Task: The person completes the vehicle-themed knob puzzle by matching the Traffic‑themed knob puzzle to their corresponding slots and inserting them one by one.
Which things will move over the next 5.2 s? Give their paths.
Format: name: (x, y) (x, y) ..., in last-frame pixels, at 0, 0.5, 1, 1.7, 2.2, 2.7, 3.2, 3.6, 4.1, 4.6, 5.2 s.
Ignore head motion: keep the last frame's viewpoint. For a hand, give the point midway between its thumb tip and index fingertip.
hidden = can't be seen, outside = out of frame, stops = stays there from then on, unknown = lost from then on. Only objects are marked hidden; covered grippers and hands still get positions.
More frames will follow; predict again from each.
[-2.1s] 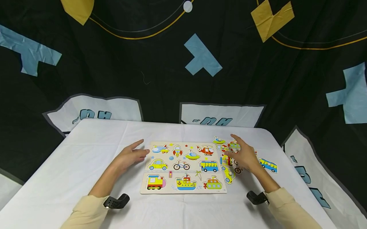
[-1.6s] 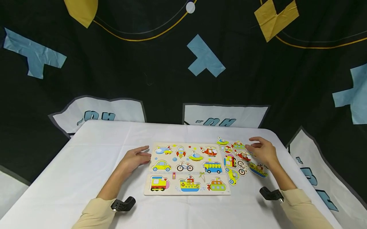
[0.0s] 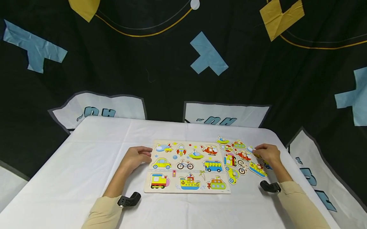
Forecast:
blue and yellow airplane puzzle piece: (254, 153) (253, 152) (250, 148) (220, 140) (195, 142) (174, 145) (164, 148) stops
right hand: (249, 150) (250, 150) (245, 144) (216, 137) (191, 139) (171, 142) (162, 145) stops

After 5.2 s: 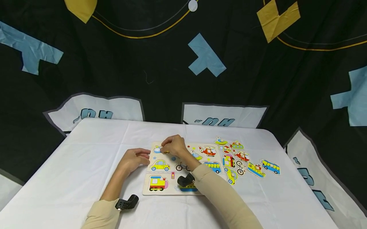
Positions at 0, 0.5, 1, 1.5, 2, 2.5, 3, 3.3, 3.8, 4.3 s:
right hand: (158, 146) (174, 140) (200, 139) (222, 141) (236, 144) (231, 146) (224, 146) (222, 146) stops

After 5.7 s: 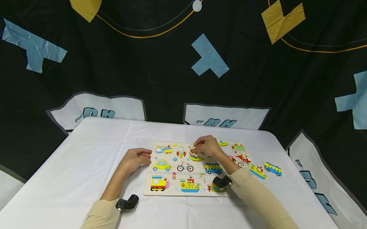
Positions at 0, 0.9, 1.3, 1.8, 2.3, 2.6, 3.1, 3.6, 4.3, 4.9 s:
red-finned rocket puzzle piece: (194, 151) (181, 153) stops
right hand: (189, 148) (176, 150) (176, 151) (176, 151) (176, 151) (181, 147) (199, 140) (215, 137) (218, 140) (218, 141)

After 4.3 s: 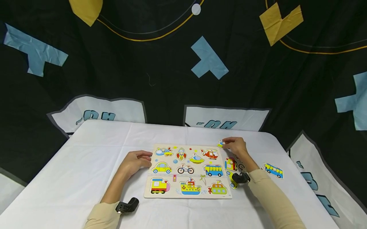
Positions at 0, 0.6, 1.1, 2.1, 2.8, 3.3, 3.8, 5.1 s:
yellow UFO puzzle piece: (222, 144) (222, 145) (222, 144) (205, 154) (196, 159) stops
right hand: (219, 142) (219, 143) (219, 142) (201, 151) (193, 157) (192, 158) (192, 158) (229, 148)

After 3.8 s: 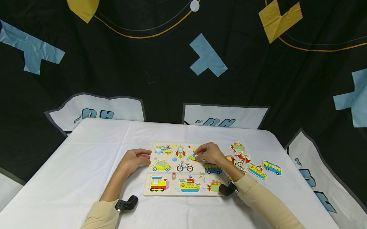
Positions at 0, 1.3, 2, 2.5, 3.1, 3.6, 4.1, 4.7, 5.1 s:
red helicopter puzzle piece: (243, 157) (243, 157) (243, 157) (242, 157) (241, 155) (231, 152) (216, 151) (209, 152) (209, 152)
right hand: (191, 156) (228, 146) (237, 153) (236, 154) (235, 151) (224, 149) (211, 149) (203, 149) (203, 149)

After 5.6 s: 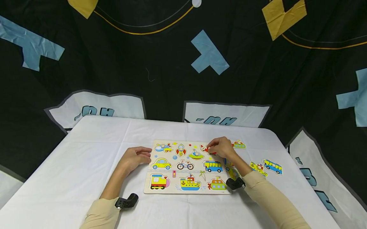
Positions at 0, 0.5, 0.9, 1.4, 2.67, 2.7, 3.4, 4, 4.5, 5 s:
yellow car puzzle piece: (231, 172) (231, 172) (231, 172) (231, 172) (231, 172) (231, 172) (232, 175) (232, 173) (216, 165) (196, 158)
right hand: (204, 148) (204, 148) (204, 147) (216, 144) (229, 170) (229, 171) (228, 174) (228, 170) (213, 162) (190, 156)

